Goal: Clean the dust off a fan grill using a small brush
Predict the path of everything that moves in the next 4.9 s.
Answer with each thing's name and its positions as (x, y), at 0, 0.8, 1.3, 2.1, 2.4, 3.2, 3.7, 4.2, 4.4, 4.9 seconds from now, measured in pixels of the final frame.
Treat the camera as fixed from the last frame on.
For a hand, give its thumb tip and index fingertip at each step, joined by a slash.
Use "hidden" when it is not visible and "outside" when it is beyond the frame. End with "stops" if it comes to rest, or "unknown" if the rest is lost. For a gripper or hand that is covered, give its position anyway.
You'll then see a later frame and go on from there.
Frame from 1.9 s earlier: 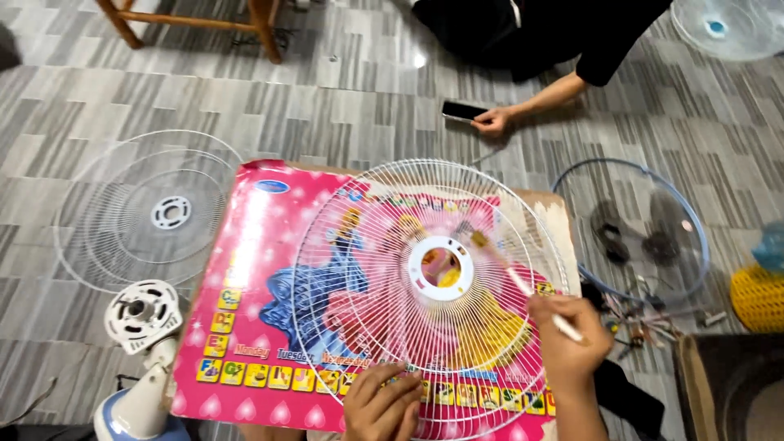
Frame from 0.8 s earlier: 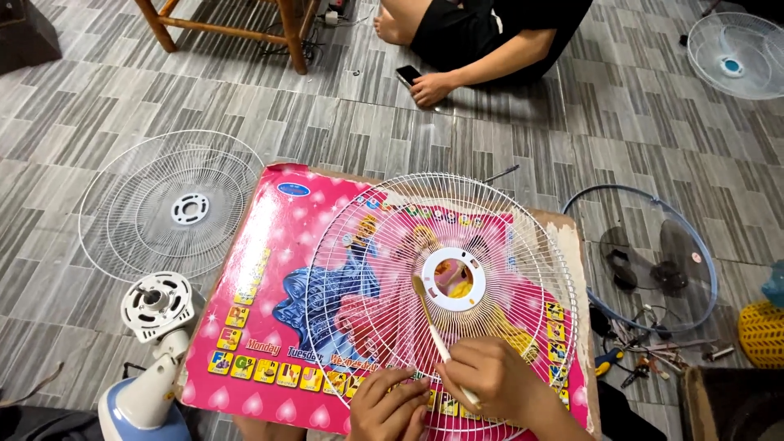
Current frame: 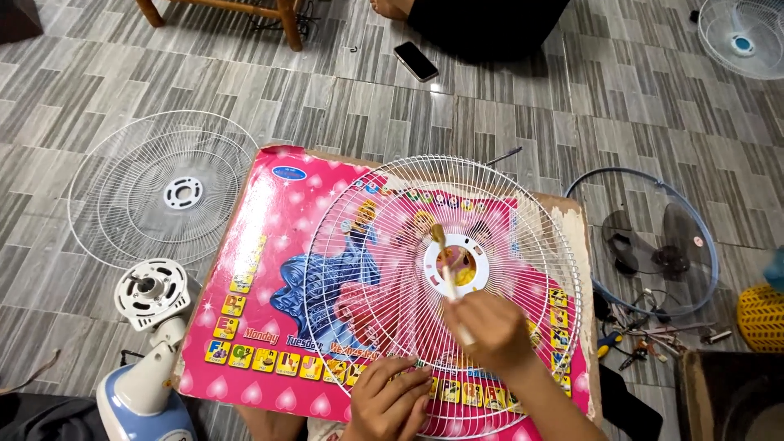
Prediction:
small white-handled brush: (450, 282) (551, 276) (476, 247) (485, 248) (493, 243) (485, 251) (483, 240) (486, 240) (485, 265) (478, 268)
right hand: (452, 300)/(458, 314) (565, 295)/(576, 296) (500, 228)/(504, 220) (518, 225)/(523, 217) (516, 227)/(522, 223) (515, 234)/(504, 243) (511, 236)/(501, 239) (517, 234)/(505, 241) (515, 239)/(502, 249) (510, 244)/(496, 254)

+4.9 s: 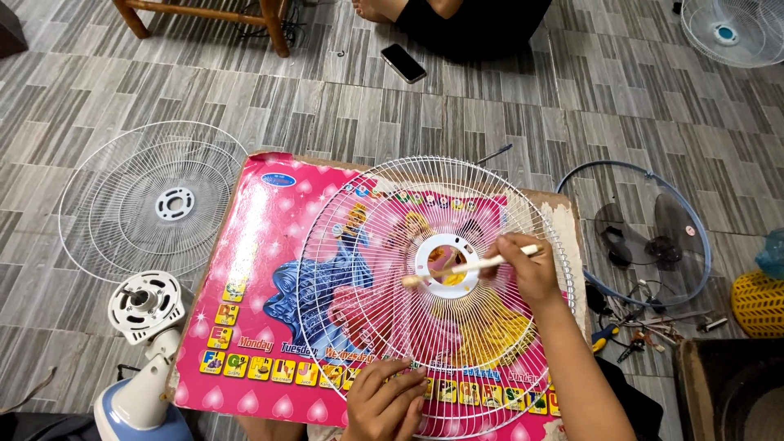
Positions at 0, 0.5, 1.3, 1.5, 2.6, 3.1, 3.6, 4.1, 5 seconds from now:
small white-handled brush: (472, 266) (478, 275) (482, 266) (475, 276) (545, 306) (484, 279) (487, 237) (555, 288) (478, 282)
left hand: (424, 399)/(425, 388) (422, 339)/(413, 304) (403, 284)/(405, 269) (402, 287)/(398, 278) (405, 287)/(415, 263) (407, 286)/(422, 238) (411, 275)/(420, 250) (411, 277)/(422, 252) (404, 262)/(408, 226)
right hand: (503, 241)/(488, 251) (506, 240)/(495, 262) (484, 268)/(497, 272) (471, 283)/(492, 289) (550, 306)/(573, 315) (489, 285)/(490, 276) (495, 237)/(492, 231) (564, 295)/(562, 289) (474, 314)/(479, 297)

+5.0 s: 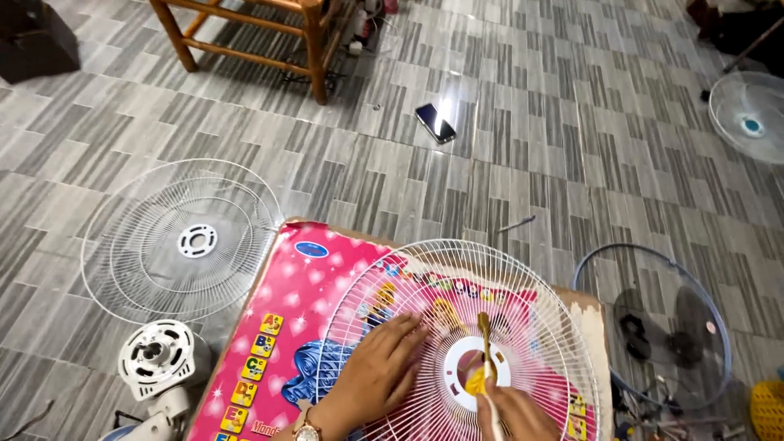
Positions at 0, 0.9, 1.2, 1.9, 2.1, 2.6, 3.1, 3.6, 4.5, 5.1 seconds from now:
small white-handled brush: (490, 374) (465, 397) (467, 394) (460, 397) (455, 409) (501, 400) (494, 418) (531, 433) (537, 424) (463, 380)
left hand: (416, 366)/(425, 327) (409, 367)/(426, 328) (412, 368)/(427, 328) (414, 367)/(428, 336) (413, 368)/(427, 339) (426, 403)/(441, 384) (422, 394)/(433, 376) (424, 398)/(436, 380) (432, 396)/(450, 370) (394, 380)/(427, 360)
right hand: (483, 410)/(489, 391) (481, 422)/(485, 424) (474, 427)/(478, 432) (473, 423)/(480, 429) (473, 427)/(485, 440) (525, 433)/(521, 418) (524, 421)/(506, 423) (549, 428)/(534, 430) (564, 418)/(545, 422) outside/(475, 391)

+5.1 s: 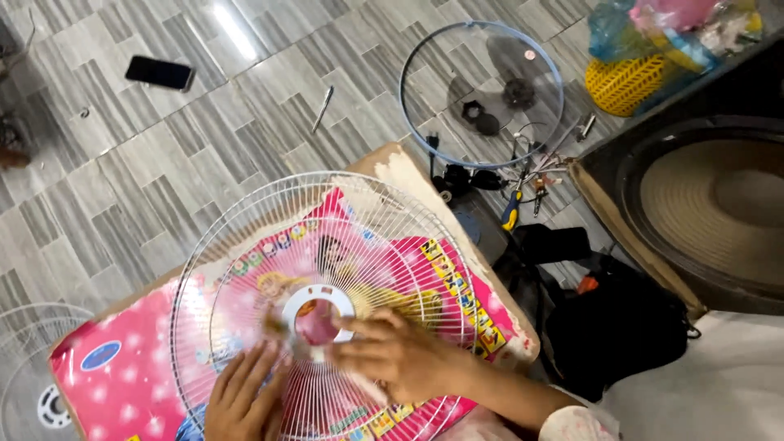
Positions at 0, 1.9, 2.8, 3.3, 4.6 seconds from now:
blue and yellow screwdriver: (516, 198) (534, 145) outside outside outside
left hand: (280, 398)/(286, 361) (312, 389)/(312, 358) (308, 382)/(311, 350) (307, 385)/(311, 353) (306, 390)/(308, 354)
right hand: (377, 390)/(330, 358) (530, 121)/(535, 122) (5, 294)/outside (92, 328)/(39, 206) (121, 285)/(174, 146)

